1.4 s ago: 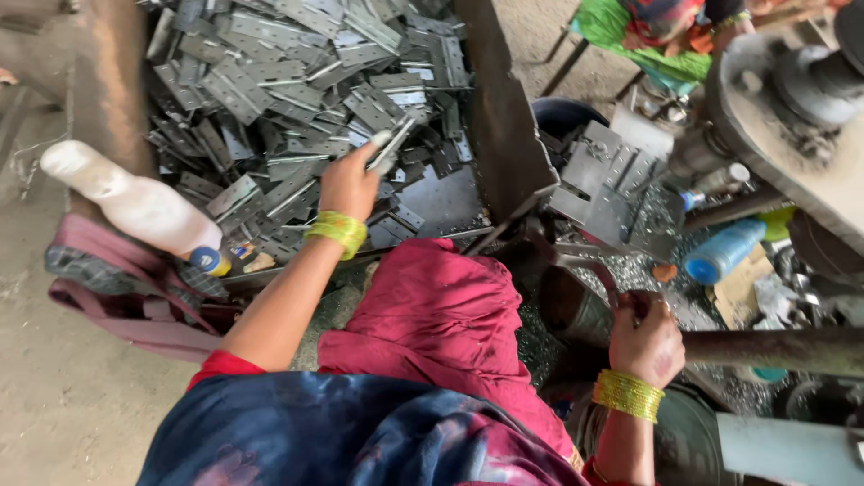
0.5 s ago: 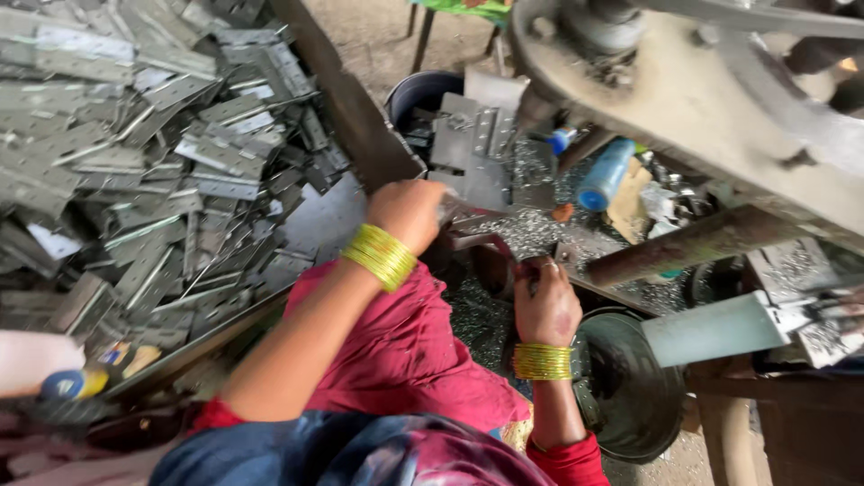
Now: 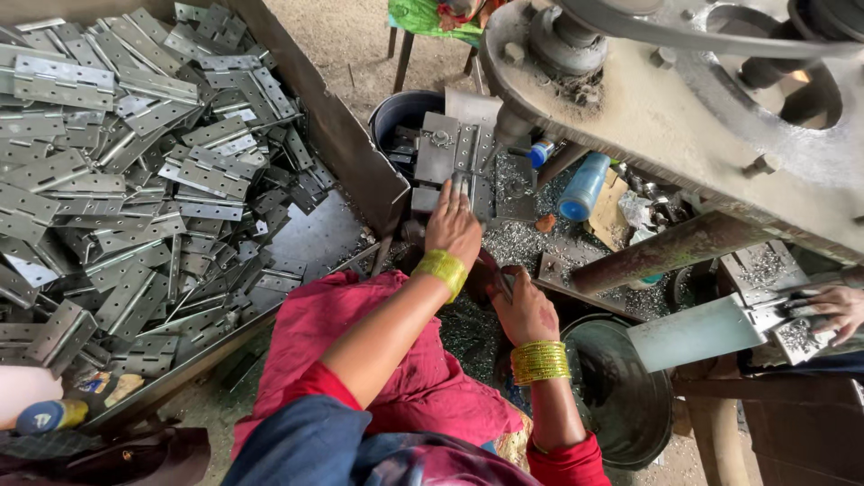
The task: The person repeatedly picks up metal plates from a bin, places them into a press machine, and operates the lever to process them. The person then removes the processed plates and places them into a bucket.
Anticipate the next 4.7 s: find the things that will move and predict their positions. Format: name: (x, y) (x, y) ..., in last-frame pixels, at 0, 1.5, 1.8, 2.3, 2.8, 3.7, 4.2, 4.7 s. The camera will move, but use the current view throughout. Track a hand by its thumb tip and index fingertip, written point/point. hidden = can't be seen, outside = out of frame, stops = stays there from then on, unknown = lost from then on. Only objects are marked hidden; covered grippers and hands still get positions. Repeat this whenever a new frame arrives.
bent metal press lever: (494, 270) (491, 294) (490, 292) (507, 276) (512, 260) (496, 284) (492, 292) (489, 294)
steel hinge plate: (466, 159) (478, 128) (477, 120) (472, 99) (472, 99) hidden hidden hidden
steel hinge plate: hidden hidden hidden hidden (464, 192) (467, 177) (473, 162) (472, 151)
left hand: (483, 222)/(464, 194) (474, 196)/(471, 180) (472, 182)/(468, 167) (465, 224)/(462, 200) (511, 191)/(499, 189) (481, 211)/(465, 213) (483, 195)/(471, 179) (460, 185)/(473, 166)
right hand: (491, 290)/(511, 276) (484, 323)/(502, 328) (491, 317)/(509, 317) (510, 282)/(537, 260) (520, 256)/(537, 244) (498, 303)/(519, 296) (491, 312)/(504, 313) (488, 323)/(504, 327)

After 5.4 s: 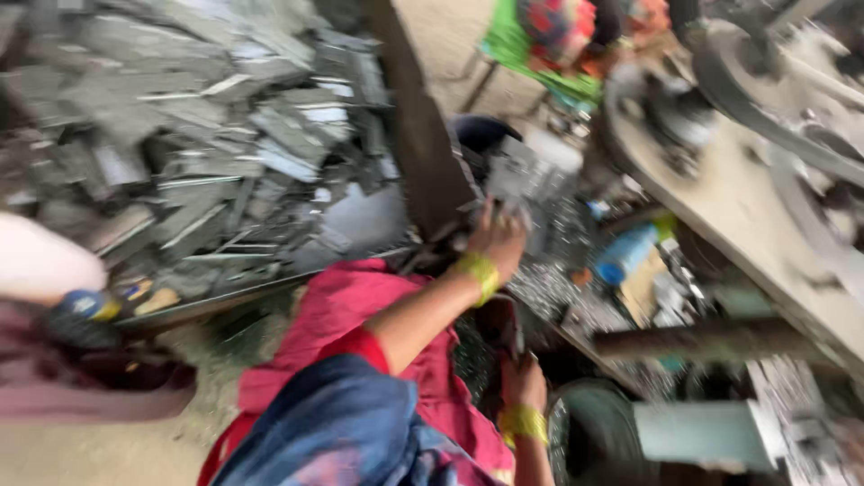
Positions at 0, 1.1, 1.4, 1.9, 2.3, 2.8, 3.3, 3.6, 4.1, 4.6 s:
bent metal press lever: (514, 317) (529, 276) (536, 275) (526, 292) (519, 304) (520, 300) (522, 318) (515, 329) (525, 321) (525, 318)
steel hinge plate: hidden (338, 229) (408, 252) (513, 241) (535, 193) (538, 179) (541, 172) (543, 167) (546, 158) (548, 139)
left hand: (512, 235)/(523, 206) (346, 243)/(346, 241) (388, 255)/(381, 255) (490, 249)/(499, 232) (507, 268)/(501, 252) (515, 245)/(503, 243) (520, 230)/(519, 222) (509, 235)/(511, 234) (518, 215)/(519, 207) (518, 220)/(515, 209)
right hand: (507, 355)/(517, 362) (551, 294)/(561, 291) (437, 284)/(437, 271) (509, 270)/(560, 239) (516, 327)/(538, 309) (515, 330)/(533, 328) (514, 344)/(527, 350) (509, 348)/(522, 357) (516, 346)/(530, 351) (522, 336)/(544, 332)

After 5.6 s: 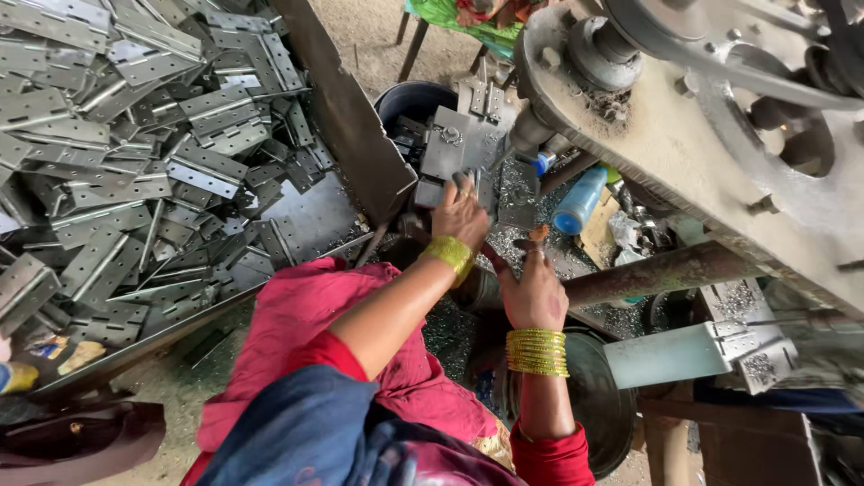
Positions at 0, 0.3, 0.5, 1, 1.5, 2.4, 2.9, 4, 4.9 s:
bent metal press lever: (491, 257) (478, 298) (485, 289) (497, 286) (487, 291) (473, 296) (472, 297) (495, 244) (487, 265)
steel hinge plate: (473, 186) (475, 178) (475, 174) (482, 150) (475, 154) (480, 150) (484, 142) hidden hidden
steel hinge plate: hidden hidden hidden hidden hidden hidden hidden (342, 229) (477, 157)
left hand: (479, 215)/(465, 212) (476, 211)/(466, 203) (469, 211)/(461, 203) (477, 187)/(477, 176) (467, 201)/(460, 195) (452, 190)/(466, 167) (468, 180)/(478, 163) (324, 233)/(315, 223) (467, 212)/(464, 205)
right hand: (503, 267)/(532, 249) (470, 322)/(486, 325) (486, 312)/(492, 300) (486, 313)/(500, 313) (479, 314)/(493, 318) (474, 318)/(486, 326) (473, 325)/(485, 328) (395, 280)/(390, 268) (497, 295)/(506, 275)

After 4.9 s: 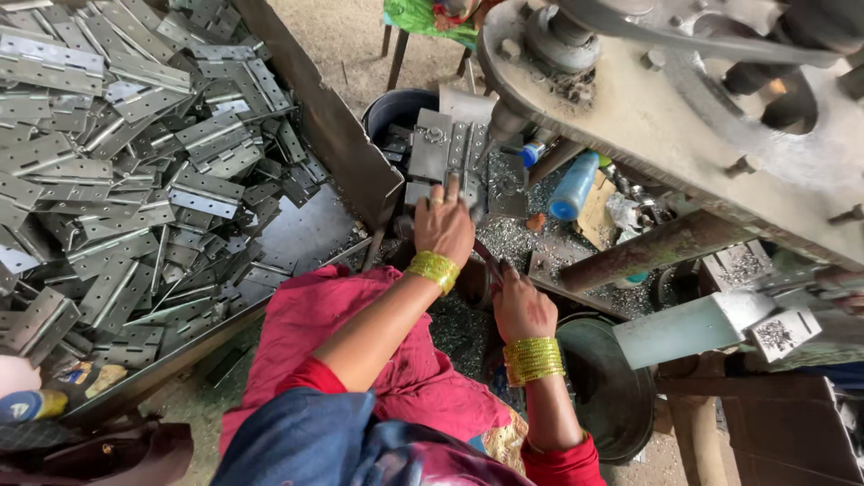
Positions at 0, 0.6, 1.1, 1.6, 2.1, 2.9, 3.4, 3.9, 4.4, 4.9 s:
bent metal press lever: (487, 259) (485, 285) (482, 297) (482, 292) (483, 294) (492, 276) (493, 274) (489, 283) (482, 294) (487, 293)
steel hinge plate: (466, 155) (467, 140) (472, 128) (476, 113) (471, 91) hidden hidden hidden hidden hidden
steel hinge plate: hidden hidden hidden hidden hidden (474, 173) (473, 172) (467, 161) (466, 150) (471, 139)
left hand: (462, 210)/(458, 203) (465, 215)/(456, 220) (469, 202)/(461, 209) (466, 187)/(454, 187) (466, 178)/(466, 170) (477, 201)/(469, 201) (479, 201)/(468, 204) (476, 200)/(468, 205) (466, 190)/(459, 189) (473, 176)/(469, 172)
right hand: (500, 288)/(508, 267) (481, 310)/(500, 308) (483, 316)/(495, 323) (480, 320)/(496, 325) (472, 322)/(489, 329) (490, 286)/(506, 273) (490, 291)/(511, 280) (489, 308)/(504, 310) (483, 318)/(500, 321) (483, 319)/(499, 319)

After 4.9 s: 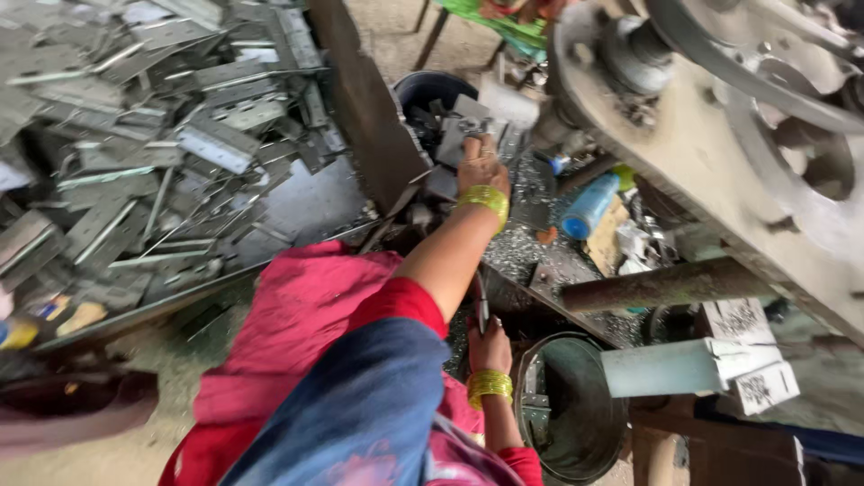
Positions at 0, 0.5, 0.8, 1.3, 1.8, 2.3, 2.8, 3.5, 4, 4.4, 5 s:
bent metal press lever: (481, 294) (499, 267) (504, 258) (504, 249) (504, 249) (488, 268) (491, 266) (475, 293) (475, 293) (474, 297) (492, 253)
steel hinge plate: hidden hidden (230, 78) (347, 190) (427, 240) (485, 173) (493, 143) (506, 115) (486, 145) (492, 139) hidden
left hand: (492, 175)/(488, 170) (301, 188)/(307, 177) (263, 92)/(253, 70) (346, 211)/(337, 201) (412, 247)/(423, 241) (483, 227)/(492, 204) (488, 205)/(474, 205) (489, 199)/(484, 193) (479, 189)/(477, 182) (496, 174)/(493, 162) (466, 214)/(478, 203)
right hand: (472, 320)/(487, 322) (538, 286)/(548, 284) (543, 266)/(555, 262) (469, 270)/(479, 265) (430, 275)/(446, 246) (495, 299)/(510, 280) (491, 297)/(507, 286) (472, 318)/(482, 327) (463, 321)/(478, 327) (465, 324)/(481, 330) (515, 259)/(549, 250)

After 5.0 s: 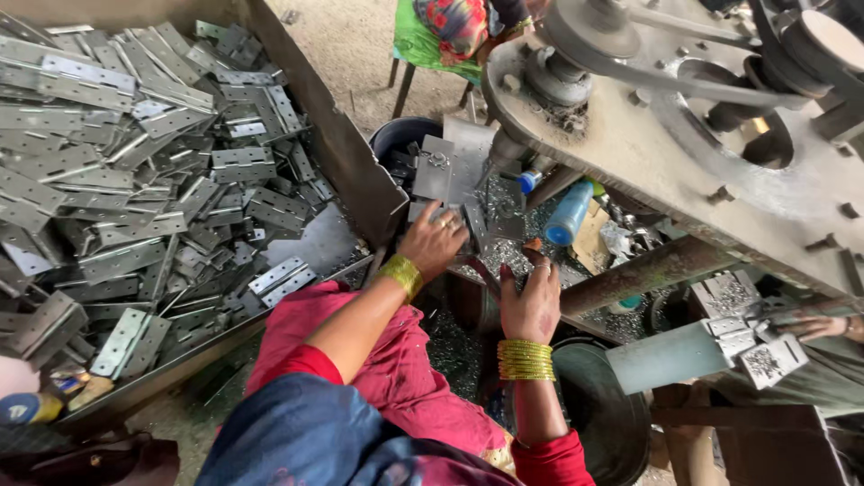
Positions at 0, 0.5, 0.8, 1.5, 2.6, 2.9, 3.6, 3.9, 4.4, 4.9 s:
bent metal press lever: (483, 270) (490, 284) (487, 288) (477, 312) (485, 300) (491, 276) (484, 279) (485, 285) (487, 300) (476, 316)
steel hinge plate: (467, 223) (471, 205) (464, 200) (464, 190) hidden hidden hidden hidden hidden hidden
steel hinge plate: hidden hidden hidden hidden hidden (266, 195) (438, 244) (466, 174) (468, 165) (473, 152)
left hand: (455, 239)/(464, 228) (472, 236)/(465, 232) (472, 224)/(458, 217) (472, 217)/(465, 206) (451, 246)/(454, 229) (292, 208)/(290, 187) (426, 235)/(427, 215) (466, 236)/(459, 209) (470, 229)/(458, 229) (471, 218)/(464, 201)
right hand: (505, 273)/(535, 259) (508, 278)/(527, 265) (490, 309)/(509, 298) (477, 338)/(493, 335) (489, 335)/(507, 335) (524, 278)/(540, 270) (510, 292)/(516, 288) (502, 291)/(514, 287) (483, 318)/(502, 314) (480, 334)/(495, 338)

